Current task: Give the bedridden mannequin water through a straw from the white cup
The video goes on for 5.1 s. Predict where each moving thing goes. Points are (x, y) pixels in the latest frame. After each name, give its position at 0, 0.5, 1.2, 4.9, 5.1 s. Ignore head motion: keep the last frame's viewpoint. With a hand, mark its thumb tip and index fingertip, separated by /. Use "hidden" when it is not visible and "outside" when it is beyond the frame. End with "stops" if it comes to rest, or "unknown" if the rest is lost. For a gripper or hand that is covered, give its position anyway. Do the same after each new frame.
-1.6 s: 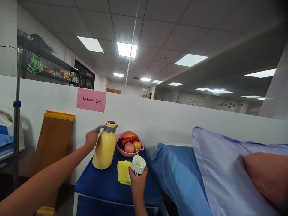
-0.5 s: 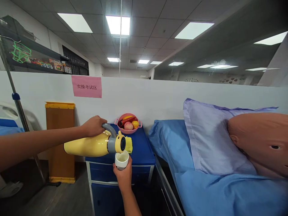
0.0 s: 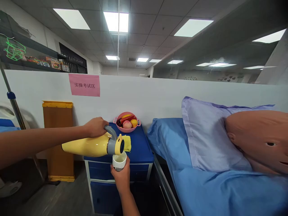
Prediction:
white cup with straw: (119, 161) (118, 162) (118, 162) outside outside
folded yellow cloth: (127, 143) (127, 143) (127, 143) hidden (233, 181)
right hand: (113, 165)/(123, 154) (112, 165)/(122, 154) (113, 165)/(122, 155) outside outside

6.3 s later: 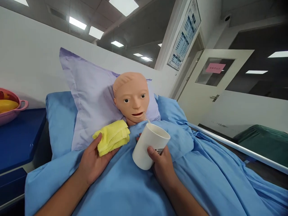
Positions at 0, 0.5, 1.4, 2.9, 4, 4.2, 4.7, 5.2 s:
white cup with straw: (150, 146) (150, 148) (149, 148) (147, 147) (144, 146) (143, 147) (143, 147) (144, 153)
folded yellow cloth: (112, 137) (110, 142) (109, 147) (107, 152) (106, 153) (105, 152) (110, 150) (121, 142)
left hand: (104, 134)/(108, 127) (104, 142)/(107, 134) (102, 147)/(103, 139) (101, 153)/(102, 142) (99, 153)/(101, 144) (98, 152)/(102, 144) (104, 153)/(108, 145) (119, 144)/(125, 134)
right hand: (147, 146)/(146, 136) (146, 145)/(145, 135) (149, 143)/(145, 135) (151, 141)/(147, 131) (151, 140)/(157, 126) (150, 140)/(155, 127) (149, 141)/(154, 128) (143, 147)/(146, 132)

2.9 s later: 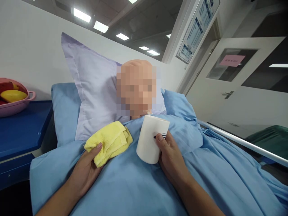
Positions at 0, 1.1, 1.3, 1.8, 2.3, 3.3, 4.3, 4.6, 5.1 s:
white cup with straw: (152, 139) (148, 138) (148, 139) (147, 139) (149, 144) (158, 150) (160, 153) stops
folded yellow cloth: (109, 142) (108, 143) (108, 143) (113, 141) (124, 132) hidden (151, 113) (161, 100) (152, 114)
left hand: (104, 143)/(105, 133) (101, 142)/(104, 134) (101, 142)/(104, 134) (106, 143)/(111, 136) (122, 134)/(128, 125) unknown
right hand: (156, 133)/(152, 123) (156, 132)/(163, 118) (156, 131)/(161, 118) (154, 132)/(160, 120) (147, 138)/(151, 124) (161, 141)/(166, 126) (169, 137)/(163, 127) (167, 138)/(161, 127) (166, 138)/(160, 127)

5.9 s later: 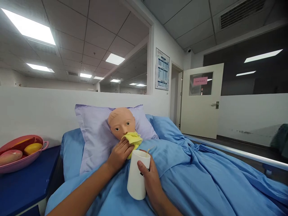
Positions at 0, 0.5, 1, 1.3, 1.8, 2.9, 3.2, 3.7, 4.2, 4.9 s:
white cup with straw: (138, 174) (139, 174) (138, 175) (138, 176) (138, 176) (135, 170) (128, 161) (126, 173) (129, 170) (132, 168)
folded yellow cloth: (134, 140) (136, 133) (134, 139) (132, 142) (132, 140) (113, 165) (113, 164) (107, 167) stops
left hand: (132, 151)/(135, 147) (133, 143)/(138, 140) (133, 150)/(136, 146) (132, 155)/(135, 150) (131, 150)/(135, 145) (105, 169)/(110, 164) (106, 166)/(112, 163) (104, 168)/(106, 164) stops
right hand: (138, 159)/(140, 152) (139, 159)/(142, 150) (138, 158)/(144, 146) (138, 159)/(142, 148) (138, 159)/(142, 149) (135, 155)/(139, 148) (128, 147)/(132, 144) (125, 153)/(127, 148) (128, 150)/(128, 145) (134, 150)/(133, 144)

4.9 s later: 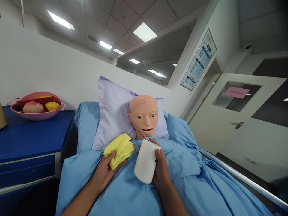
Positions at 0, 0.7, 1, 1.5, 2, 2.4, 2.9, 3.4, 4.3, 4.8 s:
folded yellow cloth: (120, 150) (118, 153) stops
left hand: (117, 151)/(118, 147) (115, 154)/(117, 149) (115, 155)/(116, 149) stops
right hand: (156, 147)/(151, 138) (161, 147)/(157, 139) (166, 148)/(160, 140) (163, 148)/(158, 140) (162, 148)/(157, 141) (159, 147)/(155, 139) (157, 148)/(155, 139) (154, 149)/(153, 138) stops

